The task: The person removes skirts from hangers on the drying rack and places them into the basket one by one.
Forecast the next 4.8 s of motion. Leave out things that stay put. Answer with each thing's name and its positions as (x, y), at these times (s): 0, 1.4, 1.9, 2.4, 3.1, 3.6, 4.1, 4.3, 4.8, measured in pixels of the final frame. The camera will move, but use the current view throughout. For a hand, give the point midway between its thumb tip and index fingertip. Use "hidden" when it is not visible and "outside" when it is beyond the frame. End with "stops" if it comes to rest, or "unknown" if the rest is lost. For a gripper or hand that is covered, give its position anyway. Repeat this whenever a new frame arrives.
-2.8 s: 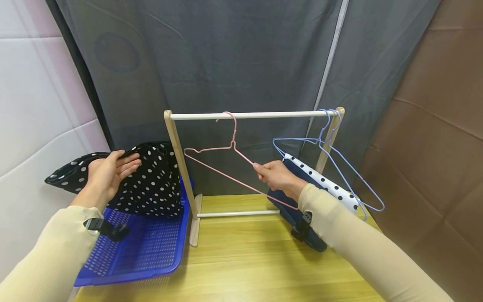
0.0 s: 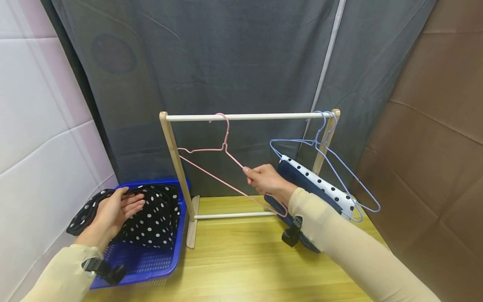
pink wire hanger: (227, 165) (227, 165) (226, 166) (222, 165) (213, 167) (210, 167) (207, 168) (205, 167) (199, 168)
left hand: (124, 189) (134, 186) (131, 199) (129, 211) (136, 221) (139, 230) (139, 234) stops
right hand: (237, 176) (236, 177) (235, 177) (230, 177) (221, 178) (217, 179) (213, 179) (210, 178) (204, 178)

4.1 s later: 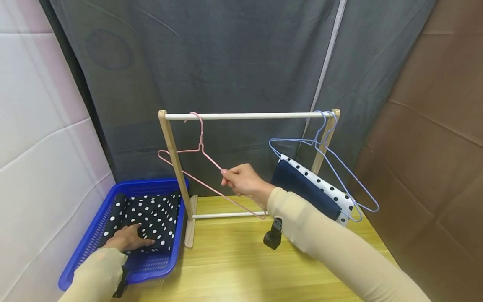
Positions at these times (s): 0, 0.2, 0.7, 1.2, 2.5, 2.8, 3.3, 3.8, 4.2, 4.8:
pink wire hanger: (206, 167) (204, 167) (198, 167) (193, 169) (190, 170) stops
right hand: (212, 178) (210, 178) (203, 178) (196, 180) (195, 187) (195, 189) (196, 189) (206, 186) (217, 189) (231, 194)

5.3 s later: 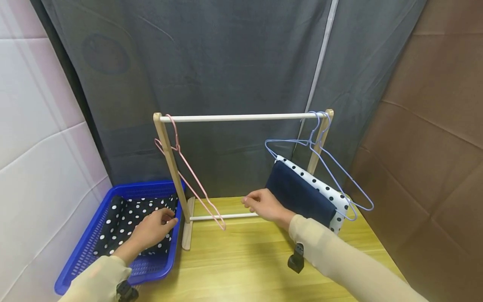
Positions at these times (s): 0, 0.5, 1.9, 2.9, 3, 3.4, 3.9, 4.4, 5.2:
left hand: (167, 217) (174, 220) (202, 238) (224, 247) (226, 248) (233, 247) (244, 246) (252, 247) (256, 234)
right hand: (233, 201) (239, 204) (262, 196) (294, 173) (298, 171) (315, 164) (325, 167) (324, 171) (317, 175)

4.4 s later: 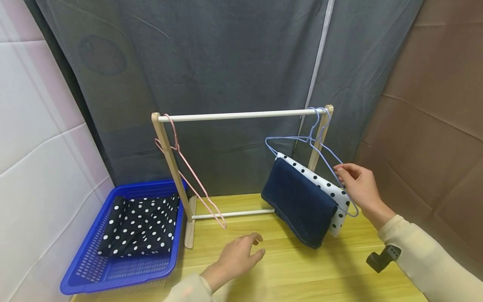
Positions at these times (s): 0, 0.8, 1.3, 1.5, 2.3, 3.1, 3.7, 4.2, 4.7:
light blue wire hanger: (311, 158) (311, 158) (311, 158) (311, 158) (310, 158) (308, 158) (307, 159) (297, 160) (293, 160)
dark blue denim skirt: (299, 201) (299, 201) (299, 201) (298, 202) (297, 202) (296, 202) (295, 202) (287, 204) (285, 204)
left hand: (253, 244) (257, 232) (257, 229) (258, 230) (261, 231) (258, 230) (257, 231) (255, 231) (253, 227)
right hand: (325, 168) (318, 172) (317, 174) (317, 174) (316, 175) (313, 176) (312, 177) (305, 178) (302, 178)

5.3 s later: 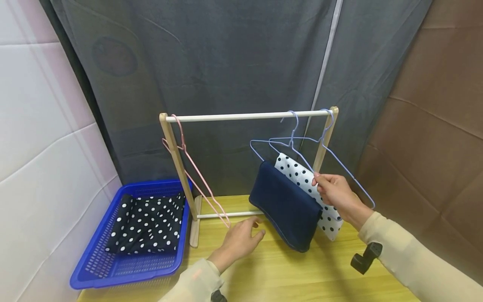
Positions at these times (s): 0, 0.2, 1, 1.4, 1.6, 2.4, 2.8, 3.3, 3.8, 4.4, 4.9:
light blue wire hanger: (292, 161) (291, 161) (283, 161) (280, 161) (278, 161) (271, 162) (266, 162) (262, 162) stops
dark blue denim skirt: (286, 205) (285, 205) (278, 206) (275, 207) (273, 207) (267, 207) (263, 208) (258, 207) (255, 209) stops
left hand: (253, 225) (251, 224) (246, 224) (245, 224) (244, 225) (241, 225) (241, 228) (239, 230) (239, 228) stops
right hand: (302, 180) (300, 180) (293, 180) (289, 180) (288, 180) (282, 181) (277, 181) (272, 182) (269, 182) stops

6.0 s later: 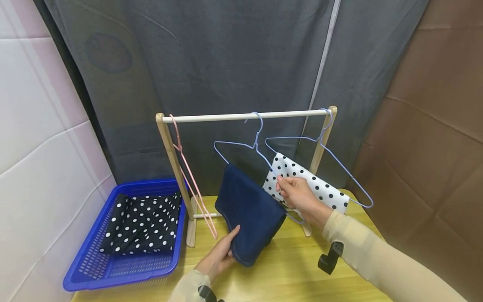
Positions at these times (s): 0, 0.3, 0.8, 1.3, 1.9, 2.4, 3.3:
dark blue denim skirt: (251, 212) (248, 213) (246, 213) (245, 214) (244, 215) (242, 216) (240, 218)

